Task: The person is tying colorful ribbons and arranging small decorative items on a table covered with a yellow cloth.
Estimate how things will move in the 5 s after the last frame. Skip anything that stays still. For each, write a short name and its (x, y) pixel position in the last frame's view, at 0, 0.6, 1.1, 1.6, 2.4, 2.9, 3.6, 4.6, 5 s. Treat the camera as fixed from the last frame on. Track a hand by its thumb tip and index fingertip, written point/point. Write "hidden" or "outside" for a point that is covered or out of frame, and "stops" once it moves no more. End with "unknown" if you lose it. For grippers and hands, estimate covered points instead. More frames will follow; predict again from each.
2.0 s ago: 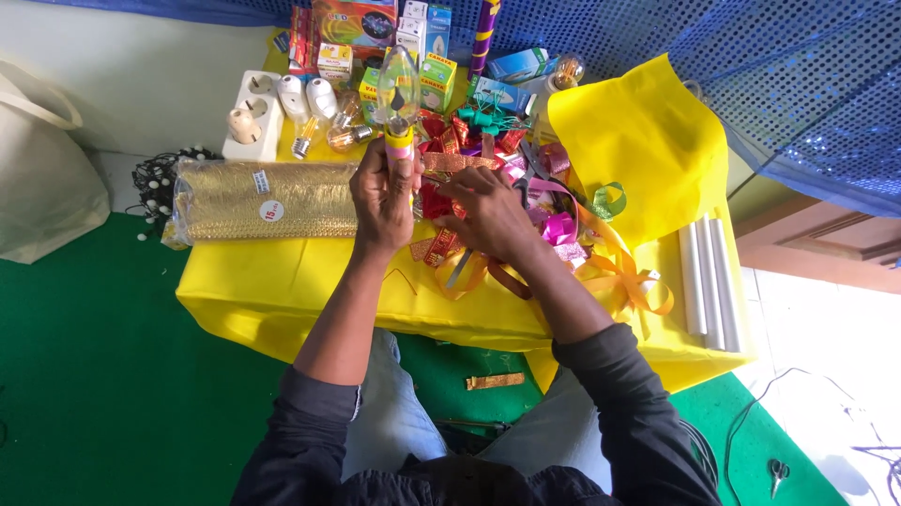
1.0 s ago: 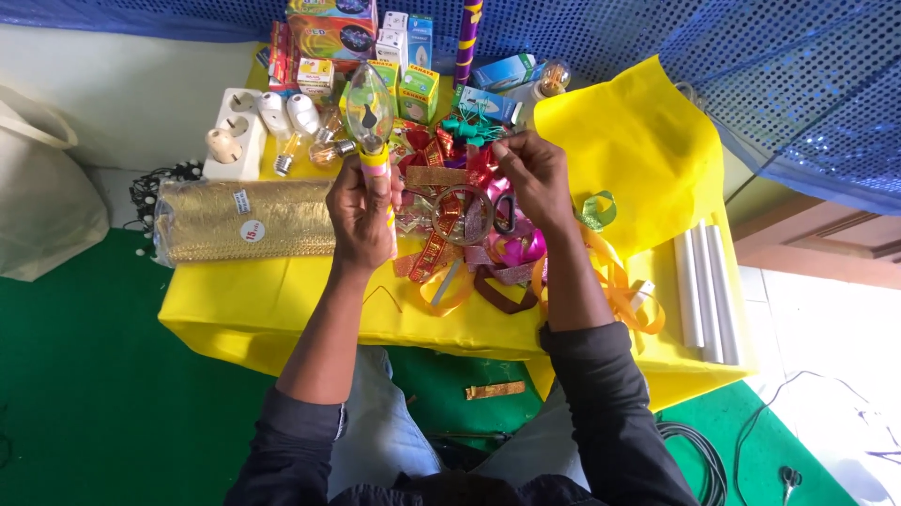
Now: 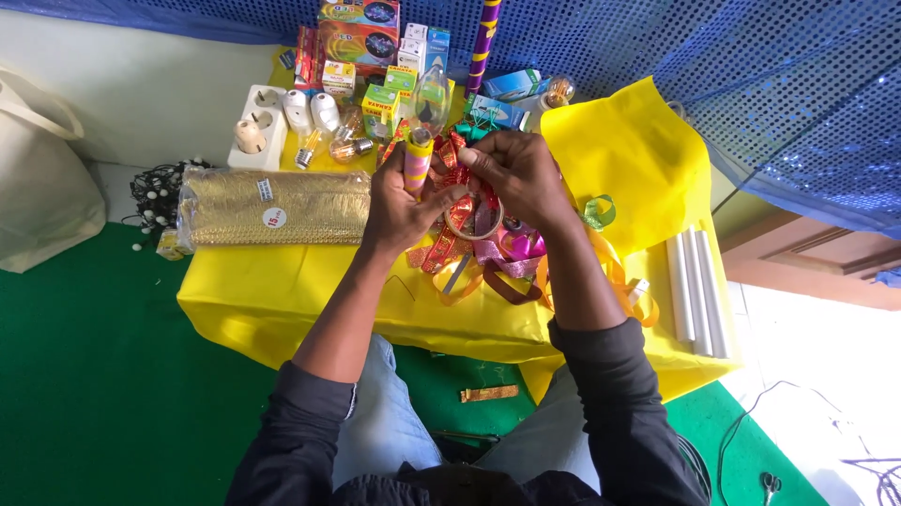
red tassel fringe: (462, 171) (451, 186) (456, 194) stops
small white lighter: (636, 291) (636, 291) (636, 291) (636, 291) (641, 276) (655, 255) (590, 193) (555, 220) (554, 222)
orange satin ribbon: (614, 284) (614, 284) (614, 284) (614, 284) (614, 284) (603, 282) (584, 263) (584, 271) (584, 272)
white plastic tube: (680, 288) (680, 288) (680, 288) (679, 278) (677, 254) (677, 278) stops
left hand: (463, 196)/(437, 166) (447, 180)/(438, 172) stops
right hand: (466, 153)/(464, 163) (503, 162)/(505, 146) (551, 223)/(544, 215) (614, 247)/(609, 236) (621, 271)/(632, 276) (682, 238)/(673, 242) (619, 188)/(618, 197) (567, 214)/(554, 217) (565, 215)/(552, 216)

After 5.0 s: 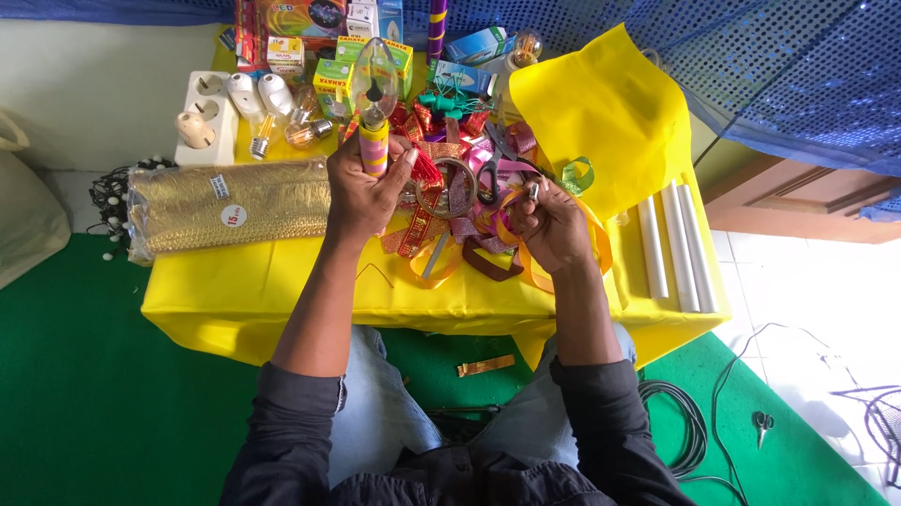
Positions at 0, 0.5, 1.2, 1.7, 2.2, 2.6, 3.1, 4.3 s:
striped candle lamp with clear bulb: (374, 136) (376, 135) (377, 137) (380, 137) (367, 136) (370, 140) (372, 138) (405, 118)
small white lighter: (532, 193) (516, 189) (507, 183) (569, 187) (614, 228) (599, 237) (601, 248) (601, 248)
orange satin ribbon: (563, 246) (584, 240) (583, 242) (551, 239) (573, 236) (537, 229) stops
white plastic tube: (653, 247) (653, 247) (653, 247) (653, 247) (653, 247) (653, 247) (656, 223) (664, 251)
left hand: (414, 154)/(401, 154) (411, 155)/(405, 154) (409, 157)/(412, 148) (412, 156)/(417, 145) (406, 157)/(410, 145) (408, 160)/(412, 148) (409, 156)/(413, 145) (426, 158)/(430, 146)
right hand: (543, 184)/(530, 187) (530, 185)/(519, 188) (530, 193)/(522, 190) (578, 211)/(581, 207) (632, 236)/(643, 241) (612, 242)/(622, 247) (641, 214)/(663, 204) (455, 154)/(452, 149)

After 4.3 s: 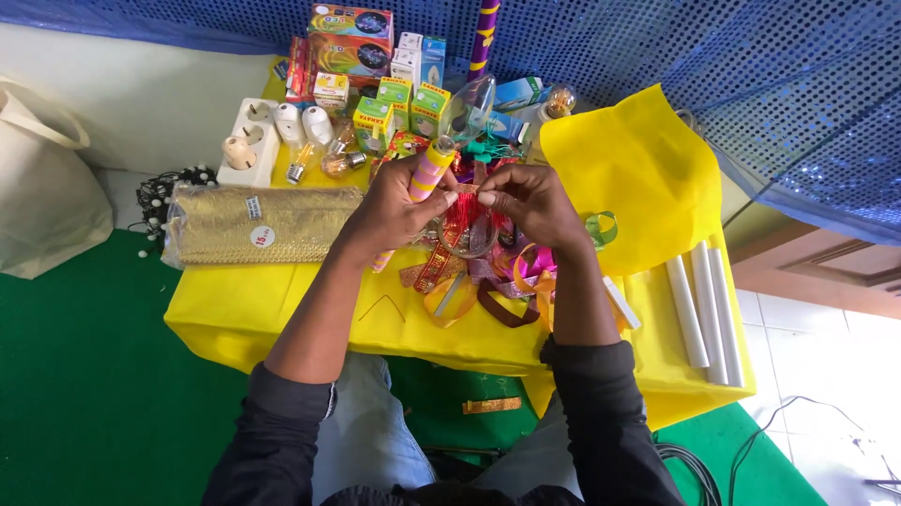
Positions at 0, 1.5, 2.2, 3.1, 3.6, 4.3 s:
striped candle lamp with clear bulb: (435, 162) (419, 163) (410, 189) (421, 193) (443, 191) (472, 189)
red tassel fringe: (462, 208) (478, 178) (434, 197) (438, 203) (430, 214) (446, 208)
left hand: (452, 201)/(456, 190) (422, 184)/(426, 169) (420, 215)/(389, 155) (432, 206)/(410, 184) (441, 239)/(420, 198) (467, 250)/(423, 194)
right hand: (480, 199)/(478, 194) (495, 162)/(491, 167) (429, 160)/(422, 159) (450, 211)/(455, 198) (385, 276)/(396, 211) (403, 270)/(414, 216)

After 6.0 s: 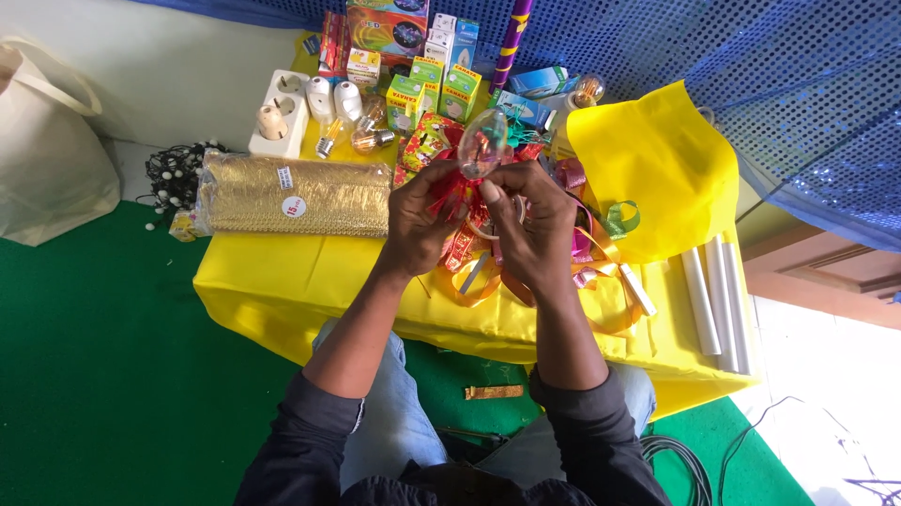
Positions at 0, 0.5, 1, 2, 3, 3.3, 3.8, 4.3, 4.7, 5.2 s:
striped candle lamp with clear bulb: (470, 180) (485, 182) (457, 176) (448, 185) (442, 191) (442, 195) (447, 192) (455, 194) (456, 190) (457, 186)
red tassel fringe: (453, 193) (468, 195) (445, 192) (458, 205) (448, 208) (447, 215) (453, 209) (449, 212) (454, 205) (453, 199)
left hand: (469, 204)/(470, 171) (489, 226)/(477, 154) (465, 186)/(462, 162) (446, 194)/(458, 170) (437, 200)/(449, 173) (434, 201)/(453, 183) (436, 194)/(455, 175) (430, 188)/(449, 179) (443, 196)/(446, 176) (427, 178)/(458, 142)
right hand: (490, 182)/(485, 186) (503, 191)/(505, 186) (462, 200)/(464, 189) (486, 199)/(490, 185) (503, 174)/(498, 168) (459, 201)/(468, 195) (484, 189)/(467, 188) (468, 198)/(468, 198) (476, 191)/(472, 190) (472, 193)/(474, 192)

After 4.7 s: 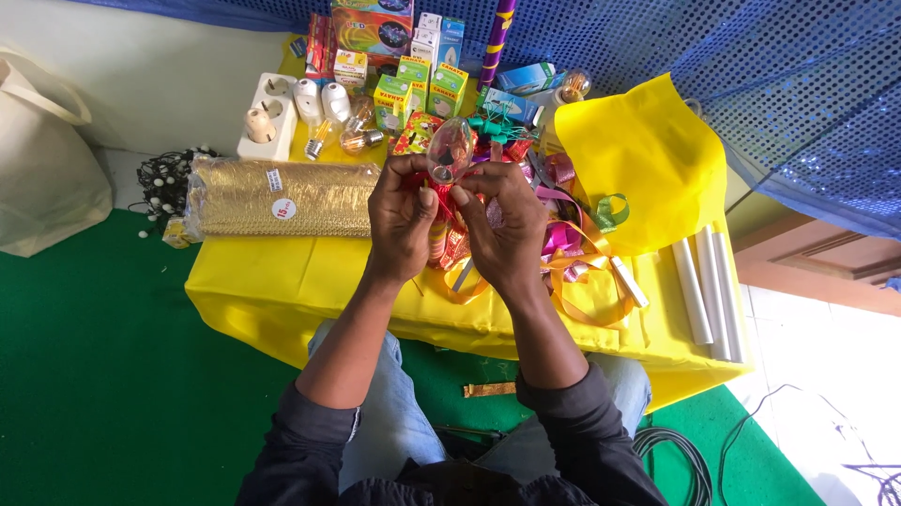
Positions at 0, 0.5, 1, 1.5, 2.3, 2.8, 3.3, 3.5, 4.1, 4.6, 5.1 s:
striped candle lamp with clear bulb: (442, 186) (443, 182) (451, 180) (455, 183) (436, 177) (436, 181) (437, 184) (432, 175) (444, 172) (456, 183) (468, 182)
red tassel fringe: (441, 201) (439, 195) (453, 199) (455, 202) (445, 193) (446, 193) (458, 192) (457, 188) (445, 187) (457, 192) (468, 192)
left hand: (429, 192)/(433, 172) (412, 174)/(442, 138) (439, 174)/(469, 159) (448, 184)/(468, 172) (447, 182)/(447, 152) (446, 181)/(442, 156) (445, 188)/(433, 149) (434, 182)/(419, 139) (448, 182)/(439, 148) (450, 198)/(440, 184) (442, 196)/(450, 190)
right hand: (462, 187)/(458, 185) (458, 188)/(460, 187) (464, 180)/(474, 183) (467, 184)/(479, 187) (475, 183)/(477, 177) (482, 184)/(487, 180) (490, 176)/(497, 172) (486, 178)/(493, 172) (471, 196)/(474, 199) (465, 203)/(472, 201) (467, 207)/(469, 199)

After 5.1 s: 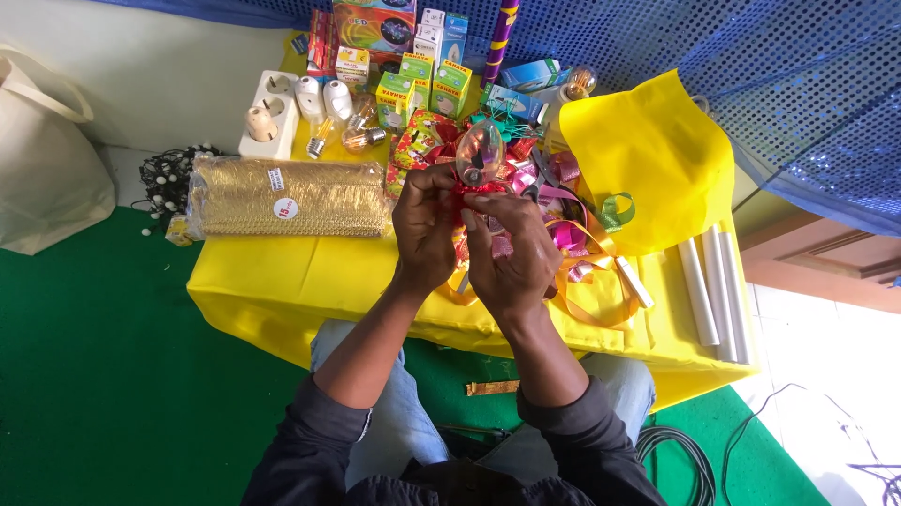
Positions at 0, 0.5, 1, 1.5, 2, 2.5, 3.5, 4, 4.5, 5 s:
striped candle lamp with clear bulb: (472, 184) (472, 183) (467, 181) (455, 174) (446, 172) (430, 172) (443, 180) (455, 186) (461, 179) (461, 181)
red tassel fringe: (472, 194) (472, 195) (468, 192) (459, 189) (453, 184) (439, 178) (448, 186) (455, 193) (462, 183) (461, 187)
left hand: (446, 197)/(453, 191) (449, 190)/(452, 189) (451, 190)/(461, 176) (441, 169)/(448, 164) (436, 172)/(442, 149) (411, 172)/(431, 168) (418, 165)/(450, 168) (432, 172)/(460, 177) (444, 174)/(465, 165) (427, 178)/(468, 155)
right hand: (471, 210)/(473, 201) (484, 207)/(485, 198) (476, 197)/(482, 181) (434, 213)/(455, 189) (444, 219)/(446, 204) (476, 188)/(459, 169) (509, 178)/(495, 176) (469, 192)/(472, 187) (471, 194)/(480, 186) (484, 184)/(485, 189)

